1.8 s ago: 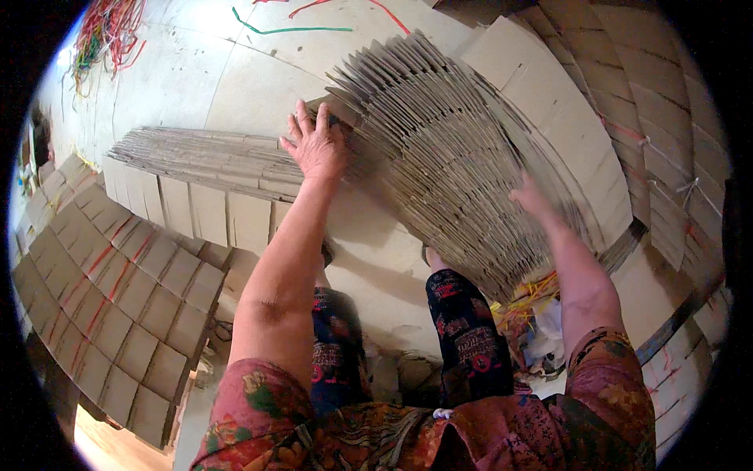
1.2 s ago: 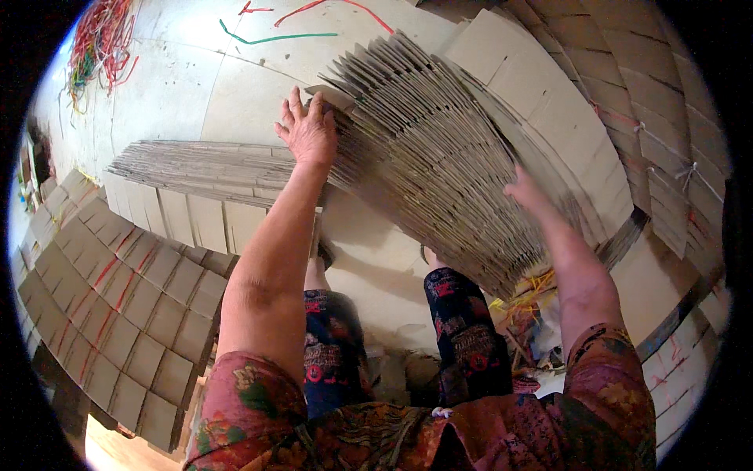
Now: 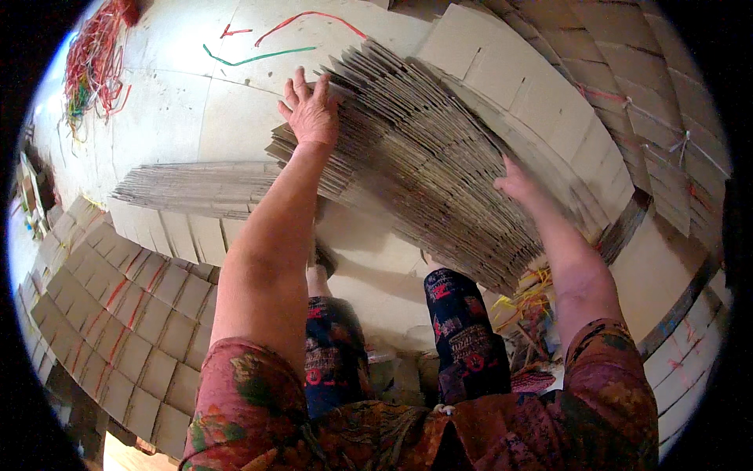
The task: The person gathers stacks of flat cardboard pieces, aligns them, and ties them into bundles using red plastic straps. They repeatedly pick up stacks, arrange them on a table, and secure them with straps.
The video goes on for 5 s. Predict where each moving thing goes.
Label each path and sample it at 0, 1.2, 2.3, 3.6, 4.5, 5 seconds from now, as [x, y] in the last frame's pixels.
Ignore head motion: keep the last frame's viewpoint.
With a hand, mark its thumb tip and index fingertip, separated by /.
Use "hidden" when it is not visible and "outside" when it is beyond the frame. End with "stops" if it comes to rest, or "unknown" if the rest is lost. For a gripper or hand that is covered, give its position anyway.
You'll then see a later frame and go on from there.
stack of slotted cardboard strips: [414, 162] [411, 168] [409, 170] [323, 94] [330, 98] [334, 114]
left hand: [334, 98]/[324, 77] [365, 75]/[333, 69] [376, 80]/[367, 47] [329, 166]/[328, 161] [331, 135]/[319, 143] [319, 146]/[310, 151]
right hand: [496, 184]/[505, 151] [495, 184]/[502, 152] [491, 184]/[501, 150] [441, 170]/[441, 114] [351, 175]/[346, 157] [365, 145]/[383, 96]

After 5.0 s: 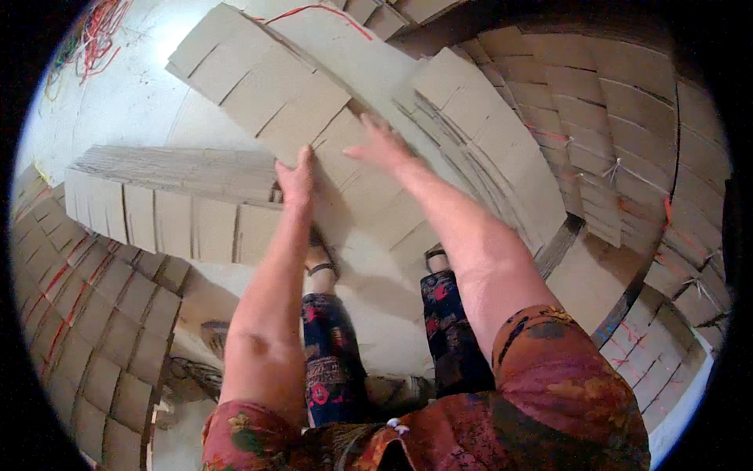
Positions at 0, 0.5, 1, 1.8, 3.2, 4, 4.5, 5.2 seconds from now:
stack of slotted cardboard strips: [312, 124] [312, 144] [319, 145] [330, 142] [340, 136] stops
stack of slotted cardboard strips: [482, 147] [482, 147] [516, 148] [598, 195] [522, 221] [518, 345] [565, 391] [586, 349]
left hand: [308, 147]/[291, 152] [293, 153]/[280, 162] [293, 156]/[260, 166] [506, 188]/[456, 159] [416, 334]/[399, 322] [475, 352]/[460, 339] [478, 372]/[465, 363] [475, 368]/[461, 356]
right hand: [347, 154]/[368, 114] [499, 188]/[518, 150] [527, 182]/[533, 156] [499, 208]/[500, 177] [506, 189]/[503, 180] [498, 219]/[496, 206] [529, 228]/[534, 200] [527, 221]/[525, 211]

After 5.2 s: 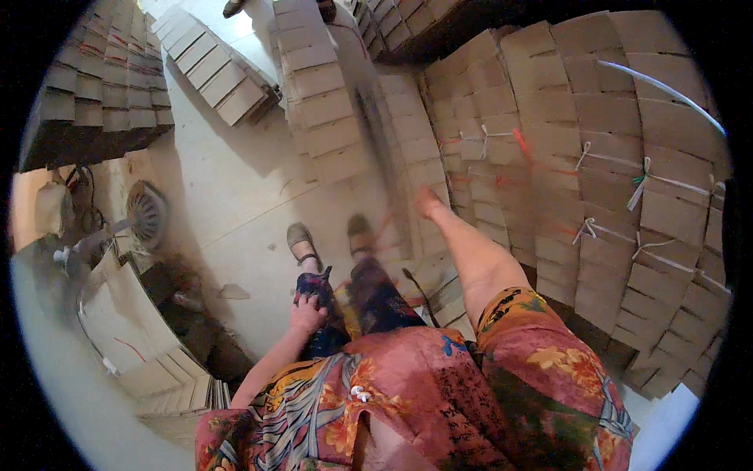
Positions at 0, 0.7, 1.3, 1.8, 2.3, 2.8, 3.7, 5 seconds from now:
stack of slotted cardboard strips: [320, 94] [320, 94] [316, 88] [301, 92] [305, 92] [300, 100] [230, 157] [230, 157]
stack of slotted cardboard strips: [406, 159] [386, 264] outside stops
thick stack of flat cardboard pieces: [177, 394] [177, 394] [177, 394] [177, 394] [177, 394] [177, 394] [177, 394] [195, 408]
left hand: [325, 310]/[316, 295] [329, 334]/[320, 325] [289, 342]/[285, 336] [279, 347]/[277, 342] [281, 353]/[282, 349] [283, 355]/[285, 352] [322, 401]/[329, 397] [225, 440]/[233, 437]
right hand: [417, 200]/[418, 194] [423, 217]/[425, 212] [350, 177]/[340, 145] [320, 170]/[312, 142] [335, 165]/[323, 137] [346, 168]/[331, 141] [314, 233]/[312, 223] [163, 358]/[158, 341]

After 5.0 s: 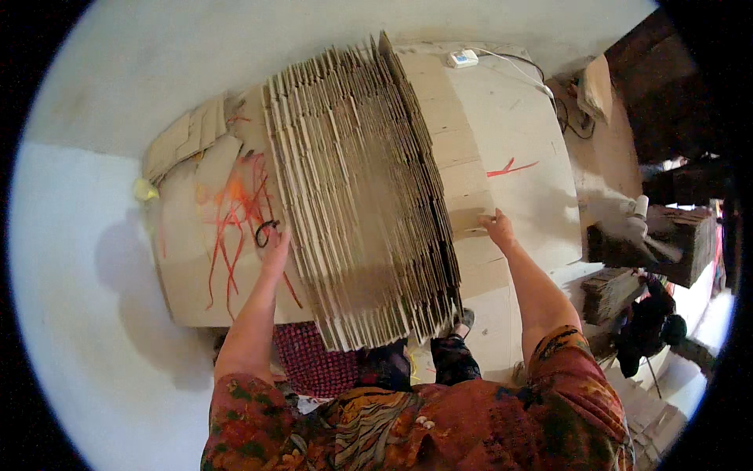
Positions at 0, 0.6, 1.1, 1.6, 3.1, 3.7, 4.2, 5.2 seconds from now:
thick stack of flat cardboard pieces: [365, 200] [365, 195] [360, 193] [379, 188] [441, 52] [375, 106] [380, 82] [466, 226]
left hand: [288, 228]/[274, 225] [272, 216]/[279, 227] [306, 195]/[293, 198] [333, 179]/[317, 180] [337, 196]/[362, 181] [321, 207]/[342, 194] [318, 209]/[334, 204] [410, 209]/[420, 217]
right hand: [477, 219]/[488, 214] [475, 210]/[487, 203] [423, 199]/[425, 189] [424, 156]/[427, 161] [550, 225]/[536, 204] [543, 228]/[512, 216] [550, 220]/[528, 198] [517, 228]/[513, 229]

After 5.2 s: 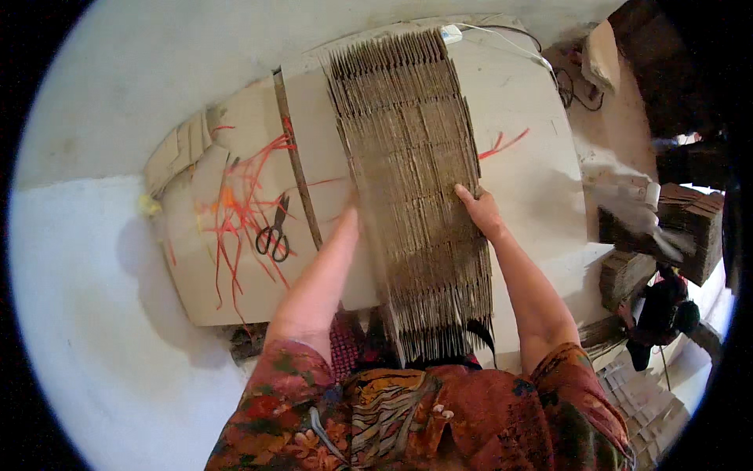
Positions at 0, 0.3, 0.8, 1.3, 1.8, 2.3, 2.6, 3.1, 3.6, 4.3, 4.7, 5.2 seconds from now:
thick stack of flat cardboard pieces: [414, 194] [415, 189] [392, 194] [390, 189] [398, 184] [397, 184] [398, 183] [392, 182] [395, 180] [403, 180] [400, 183] [399, 191]
red plastic strap: [492, 150] [492, 150] [492, 150] [492, 150] [492, 150] [457, 182] [458, 184] [443, 184] [450, 183] [429, 155] [427, 134] [385, 89]
red plastic strap: [511, 142] [511, 142] [511, 142] [511, 142] [462, 217] [479, 215] [497, 213] stops
left hand: [354, 187]/[370, 192] [352, 179]/[363, 175] [339, 188]/[329, 177] [447, 183]/[454, 172] stops
right hand: [460, 189]/[463, 190] [464, 190]/[470, 180] [442, 198]/[452, 186] [485, 187]/[492, 174] [485, 228]/[486, 231] [491, 168]/[500, 175] [489, 170]/[494, 173] [489, 157]/[486, 164] [483, 166]/[483, 172] [451, 161]/[451, 158] [460, 143]/[457, 139] [441, 106]/[438, 104]

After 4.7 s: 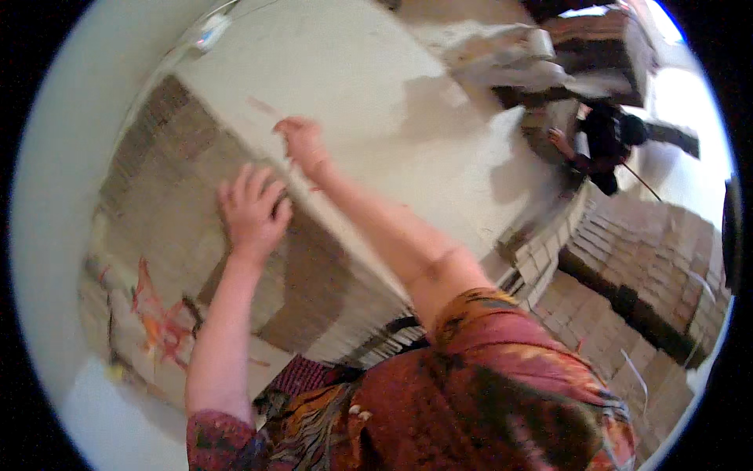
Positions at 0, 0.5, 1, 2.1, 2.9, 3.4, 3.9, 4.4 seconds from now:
thick stack of flat cardboard pieces: [249, 224] [255, 230] [267, 234] [257, 234] [254, 224] stops
red plastic strap: [278, 124] [204, 120] [188, 178] [180, 185] [197, 266] [207, 260] [241, 218] [241, 206]
left hand: [286, 199]/[285, 182] [288, 199]/[282, 184] [287, 201]/[277, 182] [299, 187]/[296, 174] [243, 282]/[230, 268] [238, 295]/[233, 286] [215, 313]/[210, 306] [225, 260]/[224, 257]
right hand: [285, 133]/[280, 131] [221, 131]/[220, 129] [209, 184]/[209, 176] [236, 171]/[233, 171] [211, 271]/[205, 276] [220, 270]/[210, 274] [213, 287]/[208, 282] [205, 285]/[204, 279]

